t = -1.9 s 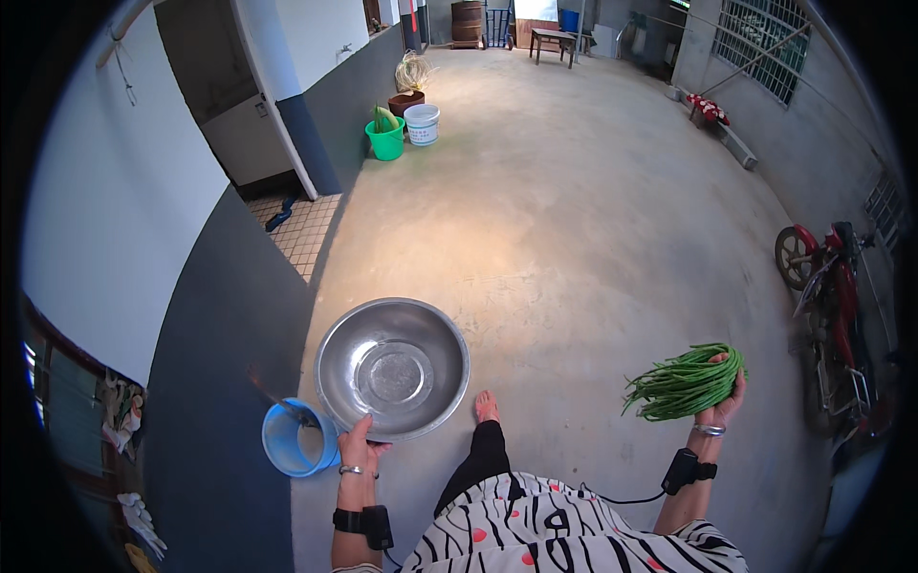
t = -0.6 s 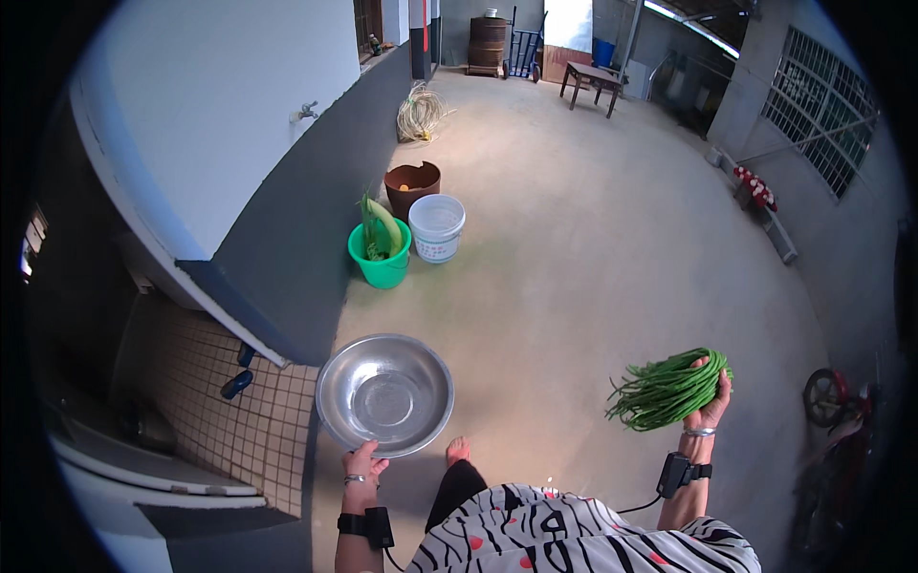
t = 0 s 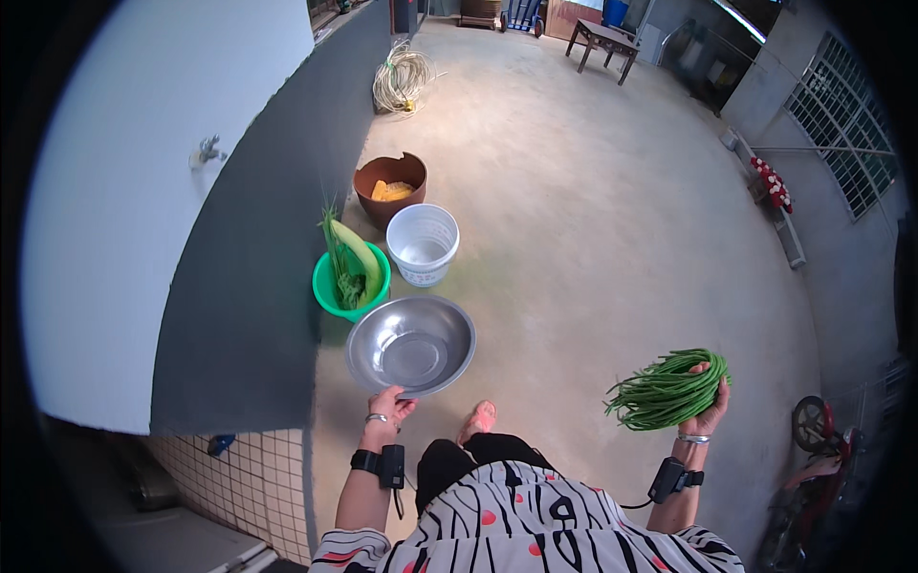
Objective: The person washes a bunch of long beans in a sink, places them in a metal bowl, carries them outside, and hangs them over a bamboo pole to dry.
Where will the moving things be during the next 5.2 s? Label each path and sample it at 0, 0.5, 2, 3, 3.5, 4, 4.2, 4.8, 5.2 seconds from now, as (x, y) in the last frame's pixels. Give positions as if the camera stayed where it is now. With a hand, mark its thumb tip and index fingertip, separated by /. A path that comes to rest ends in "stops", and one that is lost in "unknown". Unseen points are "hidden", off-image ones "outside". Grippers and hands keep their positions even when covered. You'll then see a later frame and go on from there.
metal bowl: (410, 347) (424, 264) (475, 196) hidden hidden hidden hidden hidden hidden
bunch of long green beans: (670, 390) (619, 273) (625, 266) (698, 399) (715, 389) (716, 379) (712, 377) stops
left hand: (400, 387)/(401, 387) (419, 296)/(422, 300) (510, 243)/(513, 254) (710, 401)/(713, 399) (764, 386)/(763, 382) (766, 361)/(761, 358) (725, 376)/(718, 372) (742, 374)/(736, 375) (738, 357)/(733, 358)
right hand: (725, 380)/(712, 364) (670, 262)/(653, 262) (640, 278)/(625, 280) (689, 380)/(689, 377) (707, 378)/(709, 377) (707, 375)/(705, 372) (700, 373)/(701, 368) (698, 376)/(695, 369) (706, 378)/(701, 369)

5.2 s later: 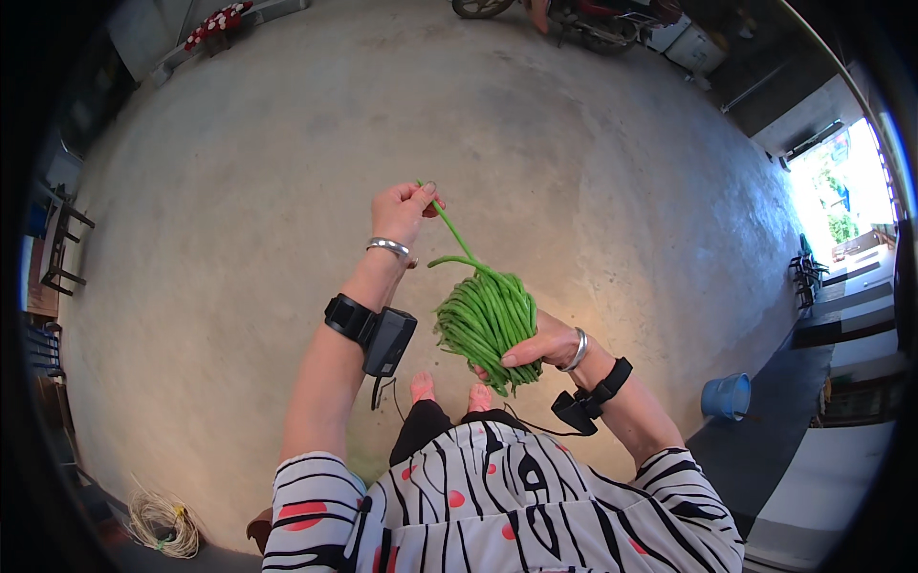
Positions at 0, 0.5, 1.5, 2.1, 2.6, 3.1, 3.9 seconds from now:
bunch of long green beans: (488, 324) (497, 319) (496, 311) (497, 287) (489, 247) (518, 227) (627, 120)
left hand: (433, 184)/(435, 198) (408, 250)/(411, 274) (479, 269)/(479, 287) (478, 240)/(498, 263) (451, 206)/(490, 227) (480, 181)/(521, 190) (604, 58)/(623, 75)
right hand: (508, 360)/(475, 330) (525, 331)/(492, 315) (494, 299)/(471, 292) (497, 284)/(477, 277) (494, 260)/(479, 251) (524, 249)/(511, 242) (639, 146)/(624, 130)

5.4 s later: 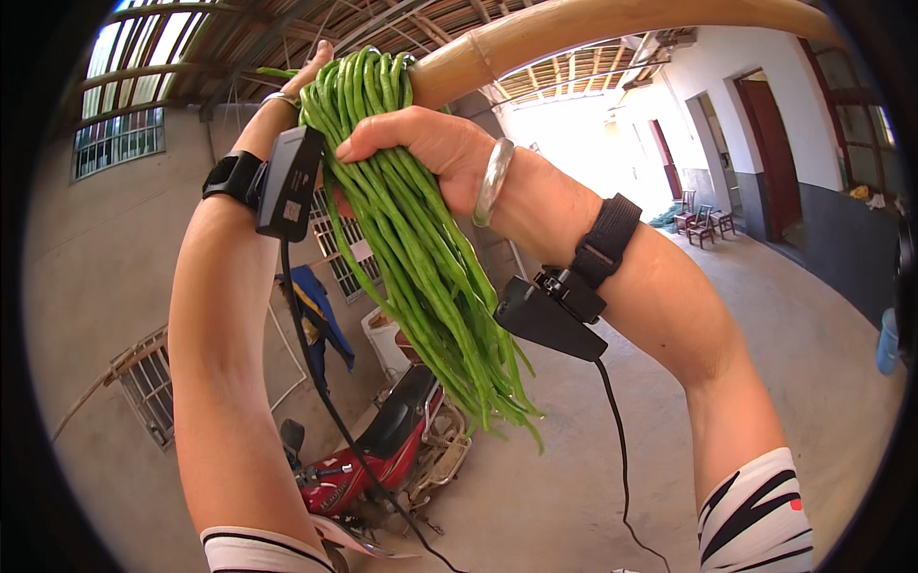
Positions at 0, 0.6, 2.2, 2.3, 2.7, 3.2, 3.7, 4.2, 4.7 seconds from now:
bunch of long green beans: (402, 208) (420, 217) (442, 175) (442, 175) (451, 180) (464, 172) (476, 174) stops
left hand: (341, 40)/(345, 65) (306, 70)/(315, 105) (327, 101)/(309, 115) (326, 102)/(309, 117) (330, 99)/(333, 96) (336, 94)/(337, 106) (412, 45)/(398, 45) (398, 63)/(399, 59) (412, 45)/(408, 25)
right hand: (345, 149)/(331, 168) (353, 143)/(349, 156) (407, 48)/(445, 47) (406, 50)/(447, 47) (422, 50)/(480, 37) (455, 19)/(503, 13) (427, 11)/(471, 27) outside (487, 14)/(545, 19)

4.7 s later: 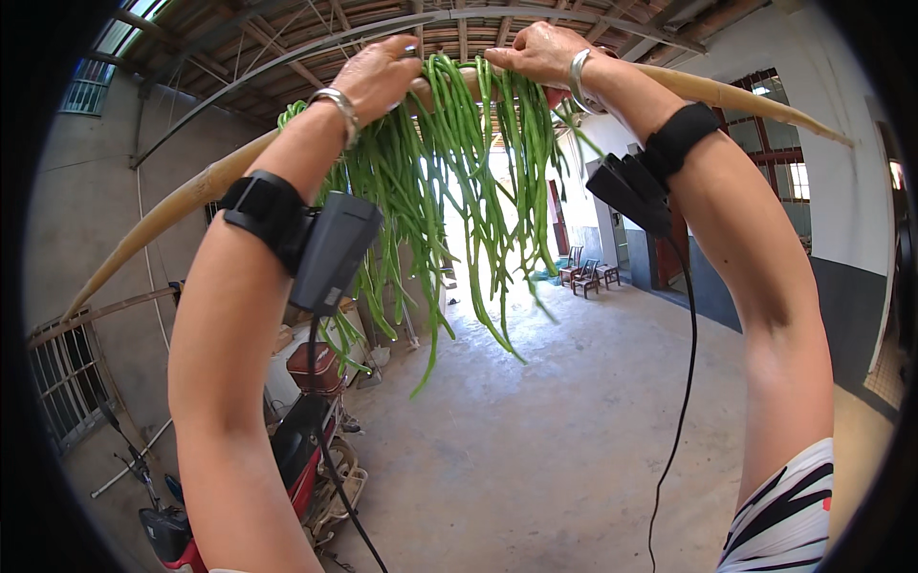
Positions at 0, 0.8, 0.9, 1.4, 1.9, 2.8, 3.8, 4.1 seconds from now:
bunch of long green beans: (438, 178) (412, 186) (411, 180) (403, 186) (402, 185) (441, 175) (430, 182) (427, 182)
left hand: (418, 57)/(413, 40) (297, 97)/(300, 92) (286, 97)/(292, 94) (269, 112)/(269, 103) (299, 99)/(302, 104) (442, 41)/(425, 47) (391, 59)/(385, 70) (384, 69)/(386, 72)
right hand: (486, 51)/(522, 67) (370, 100)/(372, 71) (377, 92)/(391, 73) (388, 95)/(384, 58) (388, 75)/(387, 47) (531, 47)/(559, 55) (450, 29)/(459, 25) (457, 48)/(485, 48)

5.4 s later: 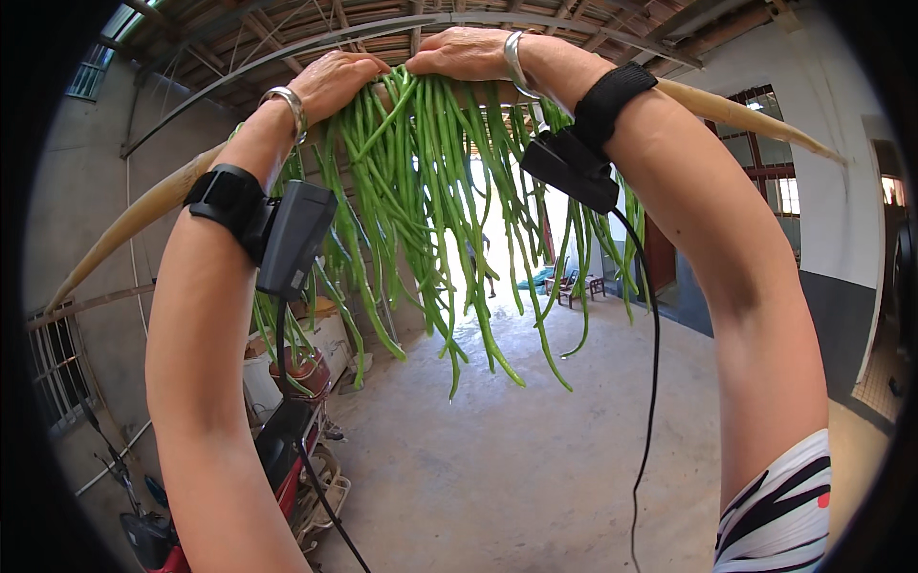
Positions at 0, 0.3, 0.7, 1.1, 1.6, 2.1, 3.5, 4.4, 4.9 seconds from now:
bunch of long green beans: (427, 193) (430, 192) (433, 188) (444, 184) (461, 188) hidden hidden hidden hidden
left hand: (374, 72)/(382, 71) (354, 62)/(360, 81) (352, 68)/(363, 75) (374, 63)/(375, 60) (389, 77)/(390, 63) (322, 423)/(294, 370) outside outside outside
right hand: (402, 66)/(421, 69) (441, 57)/(468, 66) (466, 55)/(472, 49) (499, 13)/(494, 13) (546, 47)/(563, 62) (642, 297)/(630, 257) outside outside outside

